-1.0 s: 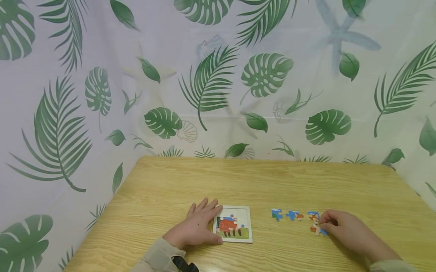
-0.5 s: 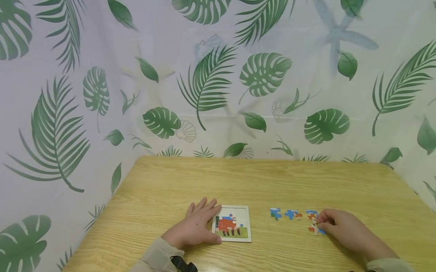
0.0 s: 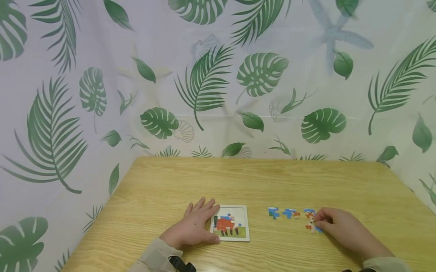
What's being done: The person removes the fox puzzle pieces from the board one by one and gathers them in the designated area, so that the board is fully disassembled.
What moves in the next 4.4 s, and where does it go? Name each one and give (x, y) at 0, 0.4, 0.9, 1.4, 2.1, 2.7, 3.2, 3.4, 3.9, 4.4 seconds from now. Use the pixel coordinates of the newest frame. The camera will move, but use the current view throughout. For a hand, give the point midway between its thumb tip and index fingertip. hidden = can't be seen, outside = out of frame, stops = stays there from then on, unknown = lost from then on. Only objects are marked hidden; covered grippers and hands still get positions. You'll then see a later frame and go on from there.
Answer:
right hand: (313, 216) (312, 215) (312, 211) (307, 209) (297, 208) (285, 207) (267, 207) (259, 208) (248, 208) (235, 209)

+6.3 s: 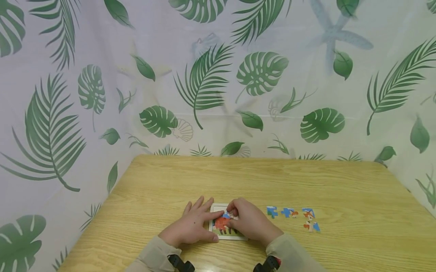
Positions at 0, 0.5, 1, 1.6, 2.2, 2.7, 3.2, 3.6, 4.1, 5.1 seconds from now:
red and blue fox-body puzzle piece: (226, 219) (227, 220) (228, 220) (230, 220) (248, 221) (268, 222) (284, 225) (291, 225) stops
right hand: (233, 210) (233, 209) (235, 206) (237, 204) (253, 205) (271, 206) (284, 209) (290, 210) stops

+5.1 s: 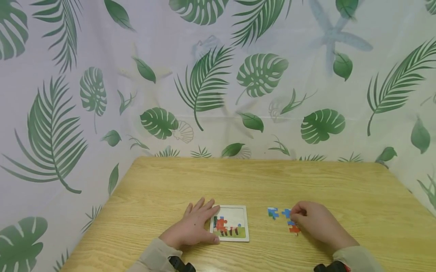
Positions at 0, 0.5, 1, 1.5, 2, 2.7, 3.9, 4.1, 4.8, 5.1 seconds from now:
right hand: (291, 210) (286, 208) (279, 207) (263, 207) (248, 208) (229, 212) stops

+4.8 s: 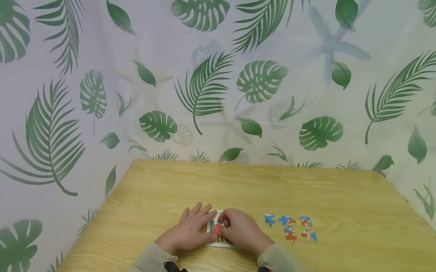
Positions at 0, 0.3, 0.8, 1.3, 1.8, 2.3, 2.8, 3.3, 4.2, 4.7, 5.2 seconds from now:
dark green and red puzzle piece: (215, 227) (216, 227) (216, 228) (232, 224) (259, 226) (273, 231) (275, 240) (273, 242) (270, 233) stops
right hand: (226, 219) (225, 220) (227, 216) (241, 212) (266, 214) (278, 219) (277, 221) (277, 231) (274, 225) (271, 223) (258, 222)

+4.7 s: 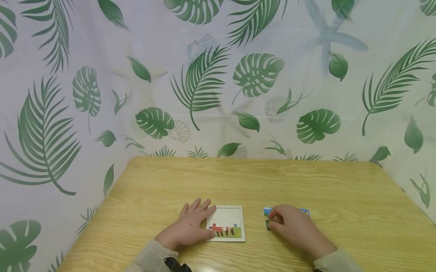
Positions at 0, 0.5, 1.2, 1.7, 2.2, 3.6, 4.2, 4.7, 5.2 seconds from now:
grass-green corner puzzle piece: (237, 232) (237, 232) (237, 232) (236, 231) (236, 230) (270, 231) (305, 238) (311, 240) (312, 241)
right hand: (270, 216) (257, 215) (238, 220) (238, 222) (239, 222) (273, 218) (302, 221) (307, 224) (309, 226)

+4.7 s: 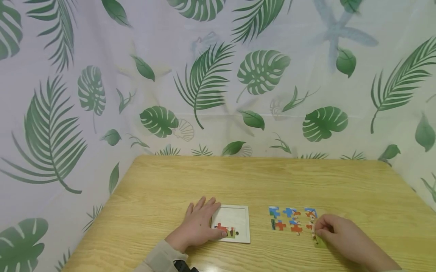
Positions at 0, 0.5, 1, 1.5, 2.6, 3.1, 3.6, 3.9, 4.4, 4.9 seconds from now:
right hand: (314, 223) (316, 226) (315, 226) (313, 222) (286, 215) (266, 215) (248, 217) (240, 219) (239, 222) (238, 225)

